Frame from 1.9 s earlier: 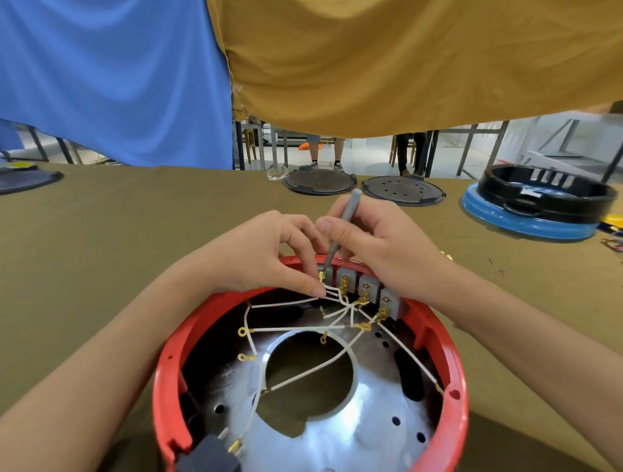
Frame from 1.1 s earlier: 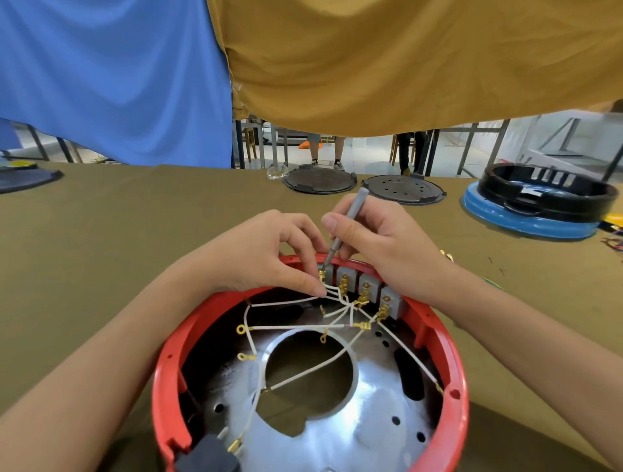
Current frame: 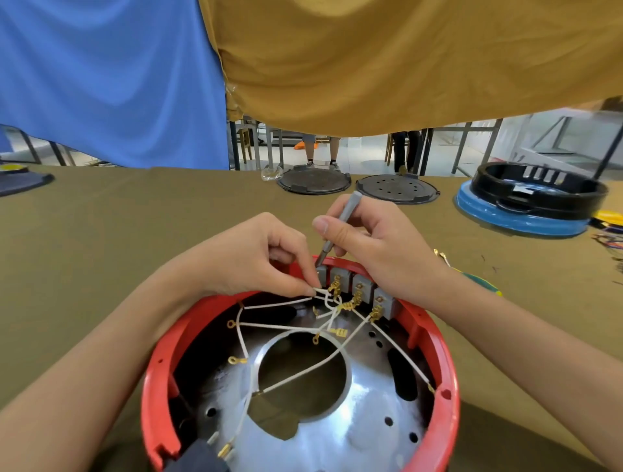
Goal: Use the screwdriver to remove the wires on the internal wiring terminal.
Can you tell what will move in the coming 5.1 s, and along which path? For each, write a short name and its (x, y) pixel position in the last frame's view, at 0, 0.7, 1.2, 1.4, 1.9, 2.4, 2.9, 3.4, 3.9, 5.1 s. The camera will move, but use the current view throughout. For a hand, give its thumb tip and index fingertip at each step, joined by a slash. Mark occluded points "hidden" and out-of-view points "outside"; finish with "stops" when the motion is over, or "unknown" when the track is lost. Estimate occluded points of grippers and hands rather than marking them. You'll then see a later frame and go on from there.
slim gray metal screwdriver: (338, 227) (344, 233) (355, 214) (376, 198) (395, 180) (462, 169) (432, 210) hidden hidden (349, 227)
white wire with three brass spade connectors: (329, 319) (323, 319) (315, 271) (345, 248) (363, 201) (412, 200) (407, 248) (404, 256) (404, 256) hidden
green and yellow screwdriver: (477, 281) (477, 281) (477, 281) (477, 281) (477, 281) (477, 281) (477, 281) (467, 276) (446, 273) hidden
round red appliance housing: (300, 376) (300, 376) (300, 376) (300, 376) (300, 376) (310, 356) (317, 347) (317, 346) (317, 346) (341, 354)
left hand: (314, 292)/(317, 289) (314, 296)/(319, 290) (314, 260)/(311, 253) (309, 243)/(304, 236) (310, 224)/(307, 188) (305, 249)/(317, 248) (306, 246)/(318, 247) (306, 247)/(317, 246) (308, 246)/(318, 246) (304, 262)/(324, 248)
right hand: (317, 220)/(324, 235) (331, 210)/(329, 240) (339, 203)/(330, 222) (354, 178)/(345, 211) (362, 193)/(379, 177) (424, 176)/(445, 161) (402, 233)/(413, 215) (418, 275)/(416, 245) (411, 262)/(422, 239) (323, 224)/(331, 240)

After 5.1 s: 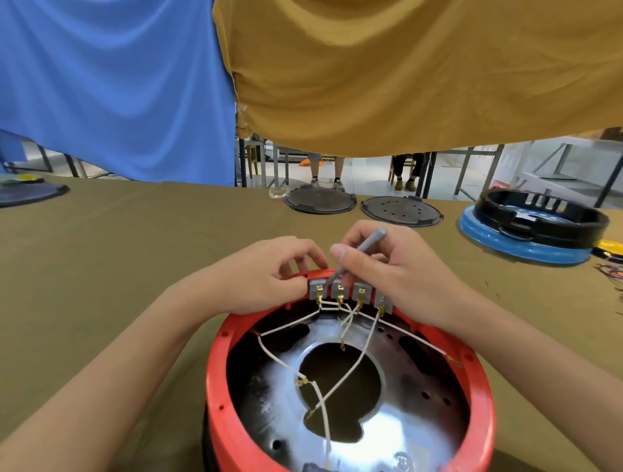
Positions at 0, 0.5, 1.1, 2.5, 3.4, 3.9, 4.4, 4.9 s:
left hand: (311, 283)/(332, 270) (322, 292)/(341, 271) (320, 295)/(340, 269) (322, 296)/(335, 273) stops
right hand: (332, 248)/(340, 264) (331, 263)/(341, 268) (330, 271)/(337, 278) (323, 264)/(336, 274) (324, 258)/(334, 269) (324, 262)/(331, 270) (330, 248)/(337, 263) (329, 248)/(337, 264)

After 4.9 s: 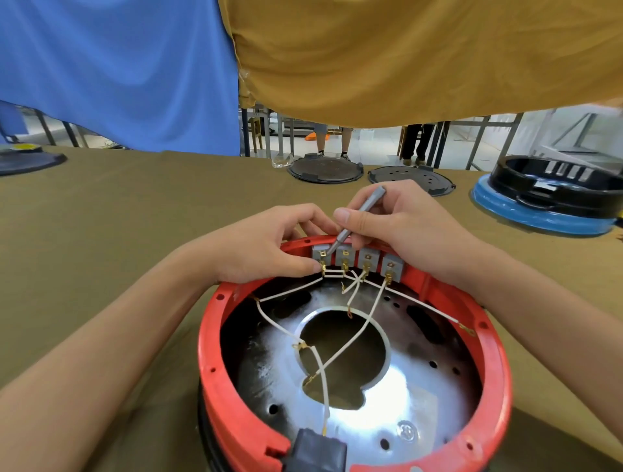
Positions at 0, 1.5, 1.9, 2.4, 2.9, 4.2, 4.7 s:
slim gray metal screwdriver: (355, 221) (356, 221) (357, 221) (358, 222) (374, 208) (383, 222) (383, 226)
left hand: (325, 266)/(339, 238) (324, 270)/(341, 237) (324, 268)/(341, 238) (325, 273)/(343, 235) (329, 280)/(340, 274) (337, 280)/(346, 277) (339, 277)/(347, 275)
right hand: (333, 210)/(341, 227) (333, 204)/(348, 230) (332, 208)/(342, 226) (335, 202)/(357, 230) (356, 186)/(358, 215) (360, 210)/(364, 231) (359, 217)/(365, 234)

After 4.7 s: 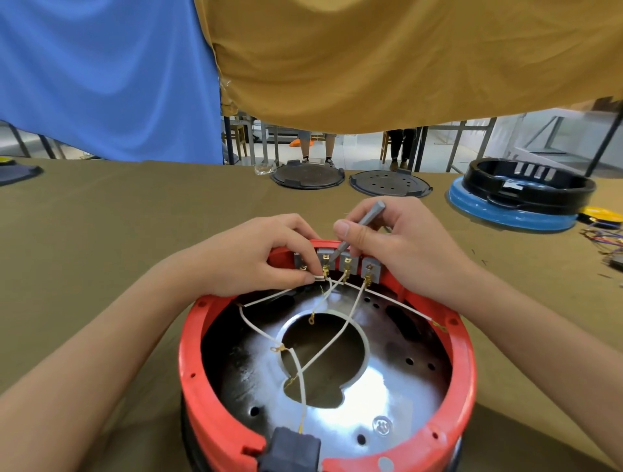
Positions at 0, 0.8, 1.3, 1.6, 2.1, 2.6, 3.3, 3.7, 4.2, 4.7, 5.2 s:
slim gray metal screwdriver: (357, 229) (359, 226) (358, 232) (362, 227) (363, 216) (368, 219) (367, 216) (385, 205) (419, 236) (419, 216) (388, 227)
short white wire with two brass spade connectors: (326, 294) (322, 293) (317, 295) (318, 293) (327, 282) (328, 221) (336, 213) (359, 201) (401, 246) (404, 264) (404, 264)
left hand: (318, 279)/(325, 277) (315, 281)/(325, 279) (317, 281)/(325, 279) (318, 280)/(324, 279) (323, 273)/(326, 276) (314, 228)/(319, 229) (315, 223)/(321, 209) (320, 246)/(330, 227) (301, 247)/(323, 245) (298, 247)/(320, 249) (312, 272)/(329, 280)
right hand: (334, 221)/(340, 237) (340, 206)/(342, 233) (336, 212)/(343, 238) (347, 201)/(345, 232) (349, 208)/(339, 226) (336, 231)/(347, 231) (348, 232)/(344, 217) (366, 214)/(367, 206) (396, 248)/(405, 240) (406, 216)/(402, 219) (364, 230)/(357, 223)

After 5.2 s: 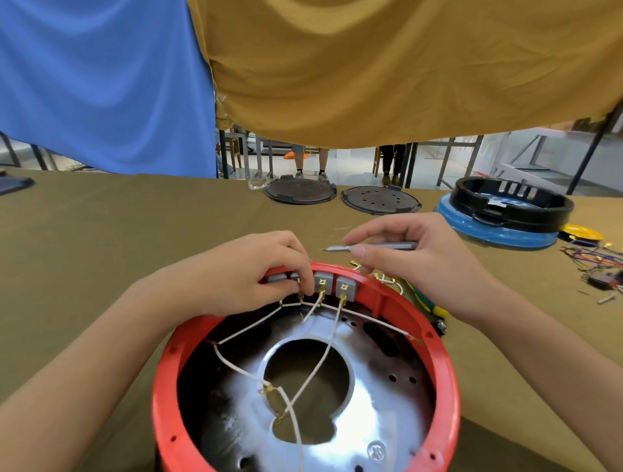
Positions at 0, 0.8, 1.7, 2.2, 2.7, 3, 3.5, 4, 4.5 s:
slim gray metal screwdriver: (375, 247) (371, 266) (364, 262) (363, 262) (361, 260) (355, 255) (357, 257) (358, 255) (357, 251)
left hand: (303, 290)/(318, 298) (306, 283)/(317, 278) (332, 301)/(319, 305) (328, 306)/(315, 313) (328, 305)/(315, 310) stops
right hand: (353, 250)/(346, 244) (347, 273)/(347, 282) (325, 260)/(337, 276) (325, 254)/(340, 278) (330, 248)/(347, 274) (334, 237)/(353, 267) (332, 238)/(352, 268) (337, 233)/(351, 265) (342, 232)/(355, 263)

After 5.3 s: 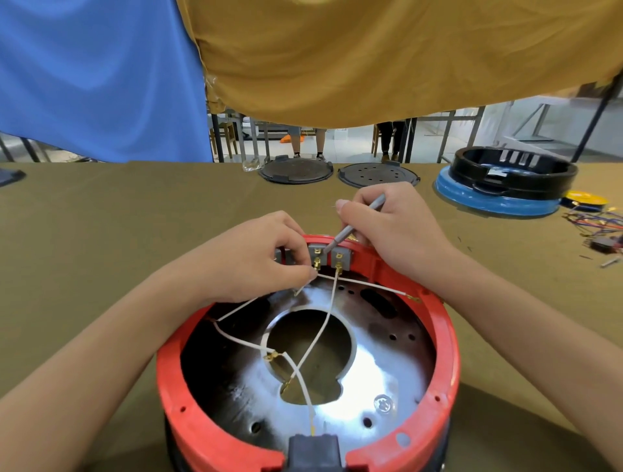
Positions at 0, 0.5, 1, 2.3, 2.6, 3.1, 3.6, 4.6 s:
slim gray metal screwdriver: (354, 223) (355, 225) (352, 226) (352, 219) (349, 224) (352, 220) (351, 221) (361, 207)
left hand: (319, 274)/(307, 283) (318, 275)/(308, 284) (322, 278)/(311, 287) (320, 273)/(310, 283) (319, 273)/(308, 282) (320, 274)/(309, 283) (323, 275)/(311, 284) (320, 267)/(314, 272)
right hand: (339, 203)/(354, 235) (335, 202)/(353, 236) (331, 202)/(349, 234) (335, 202)/(348, 231) (331, 201)/(354, 235) (335, 199)/(349, 232) (333, 202)/(347, 234) (347, 185)/(333, 207)

